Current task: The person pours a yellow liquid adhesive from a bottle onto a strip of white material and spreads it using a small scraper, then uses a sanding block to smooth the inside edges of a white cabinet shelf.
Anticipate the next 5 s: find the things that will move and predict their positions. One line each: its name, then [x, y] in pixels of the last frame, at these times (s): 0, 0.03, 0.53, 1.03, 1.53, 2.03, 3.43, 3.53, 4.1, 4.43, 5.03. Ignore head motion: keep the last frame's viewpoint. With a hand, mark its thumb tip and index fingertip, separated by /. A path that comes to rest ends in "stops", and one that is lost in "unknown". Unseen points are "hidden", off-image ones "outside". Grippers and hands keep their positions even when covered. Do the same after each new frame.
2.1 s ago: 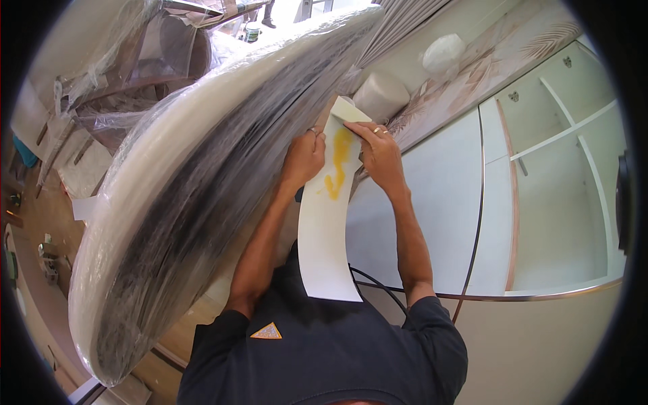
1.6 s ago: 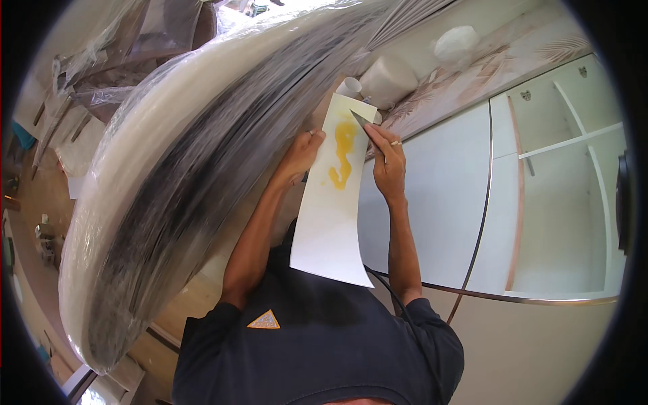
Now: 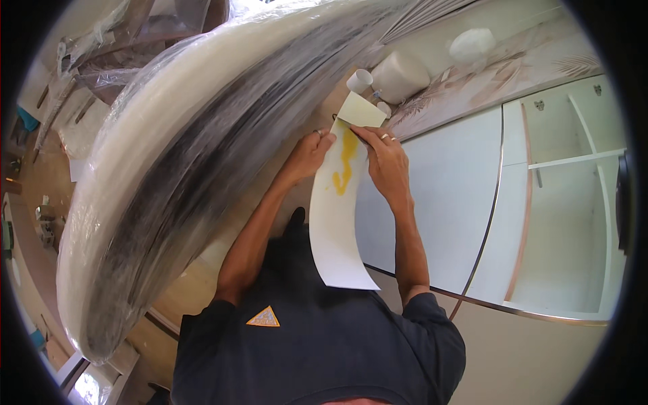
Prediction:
long white laminate strip with yellow glue: [335, 188] [337, 188] [329, 184] [312, 191] [305, 181] [316, 161] [312, 171] [311, 172] [314, 173] [308, 168] [301, 161]
flat gray metal scraper: [347, 125] [346, 124] [344, 128] [332, 131] [334, 126] [358, 124] [332, 129] [327, 139] [332, 127] [317, 140] [322, 165]
left hand: [333, 138]/[339, 140] [333, 141]/[340, 141] [319, 135]/[328, 132] [310, 161]/[319, 158] [297, 140]/[309, 147] [309, 121]/[318, 128] [311, 133]/[320, 141] [309, 136]/[317, 144] [301, 159]/[310, 147] [294, 150]/[301, 143] [286, 180]/[294, 156]
right hand: [373, 143]/[358, 127] [373, 144]/[357, 128] [364, 141]/[346, 125] [354, 149]/[337, 131] [358, 153]/[342, 133] [381, 150]/[366, 132] [357, 151]/[340, 133] [355, 157]/[336, 141] [355, 152]/[340, 130] [351, 162]/[330, 142] [342, 186]/[320, 169]

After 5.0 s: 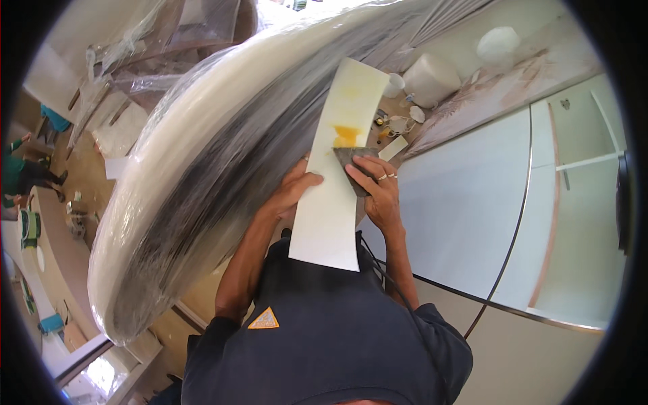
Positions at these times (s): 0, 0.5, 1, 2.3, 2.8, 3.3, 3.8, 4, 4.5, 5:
long white laminate strip with yellow glue: [334, 160] [355, 187] [361, 171] [367, 160] [374, 149] [371, 144] [376, 142] [371, 135] [382, 149] [392, 142]
flat gray metal scraper: [354, 164] [387, 164] [368, 175] [376, 162] [393, 148] [375, 169] [382, 161] [378, 177] [391, 141] [396, 149]
left hand: [320, 178]/[328, 156] [336, 207]/[345, 183] [342, 192]/[352, 169] [353, 179]/[364, 165] [355, 173]/[363, 157] [353, 168]/[360, 153] [363, 177]/[370, 158] [358, 171]/[363, 155] [364, 181]/[372, 158] [361, 178]/[372, 157]
right hand: [373, 185]/[351, 168] [409, 192]/[396, 171] [396, 192]/[382, 177] [393, 189]/[381, 170] [415, 171]/[402, 153] [400, 187]/[387, 171] [400, 187]/[388, 168] [397, 193]/[382, 175] [412, 160]/[402, 145] [412, 167]/[403, 151]

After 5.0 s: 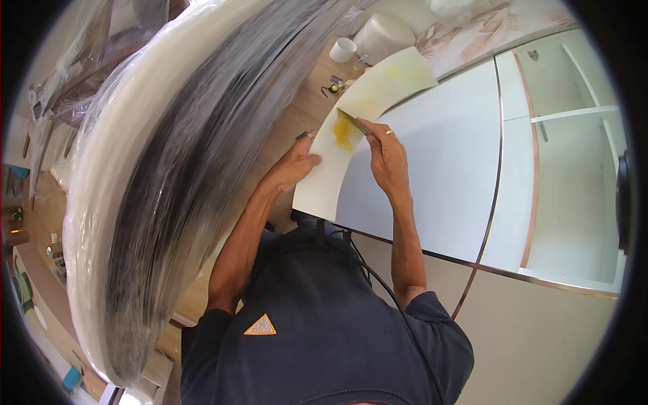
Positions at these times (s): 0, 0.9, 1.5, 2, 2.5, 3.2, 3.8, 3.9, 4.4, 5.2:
long white laminate strip with yellow glue: [349, 113] [351, 107] [353, 108] [352, 102] [354, 119] [368, 109] [377, 110] [378, 110] [376, 132] [372, 133]
flat gray metal scraper: [354, 122] [356, 136] [365, 115] [350, 137] [343, 131] [352, 143] [354, 133] [364, 128] [373, 129] [353, 138]
left hand: [321, 158]/[329, 133] [336, 156]/[343, 134] [326, 157]/[334, 130] [320, 154]/[328, 129] [326, 157]/[332, 134] [321, 125]/[346, 125] [330, 137]/[329, 125] [331, 140]/[326, 125] [333, 153]/[341, 136] [323, 149]/[324, 129]
right hand: [375, 138]/[362, 122] [371, 162]/[361, 141] [383, 129]/[372, 115] [374, 152]/[360, 138] [367, 148]/[353, 135] [362, 162]/[355, 143] [369, 155]/[360, 138] [379, 147]/[371, 132] [382, 140]/[378, 126] [364, 150]/[359, 136]

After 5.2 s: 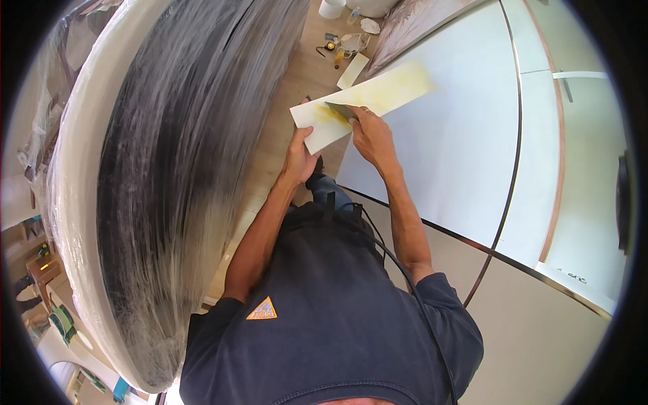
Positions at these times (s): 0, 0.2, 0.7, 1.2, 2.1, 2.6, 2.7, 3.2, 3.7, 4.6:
long white laminate strip with yellow glue: [362, 100] [352, 96] [358, 70] [353, 72] [365, 71] [359, 73] [361, 65] [358, 61] [352, 60] [372, 51]
flat gray metal scraper: [341, 110] [344, 107] [359, 91] [350, 105] [354, 85] [338, 88] [335, 84] [351, 106] [347, 101] [375, 60]
left hand: [309, 129]/[308, 105] [311, 126]/[305, 103] [322, 120]/[309, 86] [326, 122]/[312, 87] [330, 121]/[335, 98] [323, 116]/[321, 90] [322, 113]/[311, 84] [317, 101]/[313, 79] [322, 101]/[315, 79] [330, 89]/[327, 72]
right hand: [356, 122]/[348, 106] [358, 120]/[349, 104] [376, 113]/[366, 96] [366, 114]/[359, 100] [366, 100]/[357, 84] [358, 102]/[343, 85] [358, 105]/[343, 87] [376, 125]/[363, 109] [363, 112]/[352, 99] [384, 71]/[377, 56]

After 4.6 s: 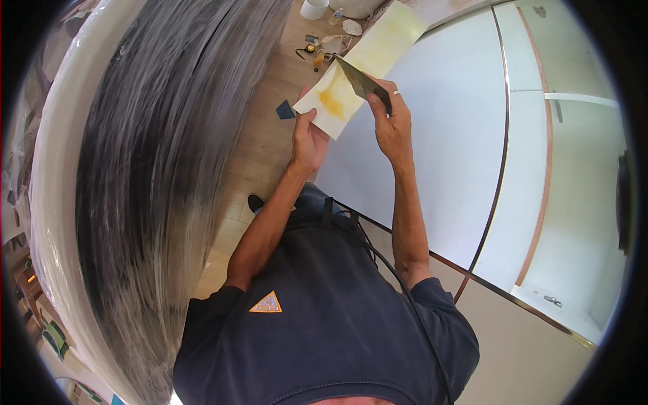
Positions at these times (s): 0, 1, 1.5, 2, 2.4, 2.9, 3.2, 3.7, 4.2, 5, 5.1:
long white laminate strip with yellow glue: [359, 67] [368, 39] [391, 27] outside outside outside outside outside outside outside outside
flat gray metal scraper: [362, 82] [375, 97] [384, 80] [424, 60] [432, 51] [439, 15] outside outside outside outside outside
left hand: [313, 108]/[312, 87] [311, 76]/[309, 56] [334, 61]/[332, 44] [336, 39]/[328, 19] [339, 25]/[336, 11] outside outside outside outside outside outside
right hand: [371, 94]/[365, 78] [389, 110]/[381, 98] [389, 100]/[383, 78] [431, 66]/[426, 59] [443, 57]/[437, 49] [444, 21]/[440, 17] outside outside outside outside outside

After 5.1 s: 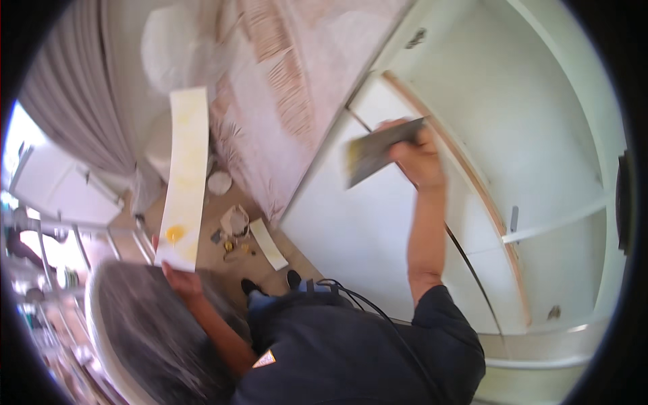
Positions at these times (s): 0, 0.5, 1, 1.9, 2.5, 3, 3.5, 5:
long white laminate strip with yellow glue: [187, 177] [179, 153] [180, 149] [181, 144] [180, 147] [179, 149] [172, 158] [175, 160]
flat gray metal scraper: [381, 150] [452, 94] [432, 95] [436, 97] [414, 97] [431, 88] [430, 117] [452, 122]
left hand: [162, 263]/[157, 240] [144, 254]/[146, 218] unknown
right hand: [389, 150]/[381, 130] [459, 88]/[456, 87] [438, 91]/[437, 88] [440, 90]/[434, 89] [411, 109]/[406, 109] [437, 83]/[431, 82] [425, 130]/[422, 129] [455, 119]/[455, 110]

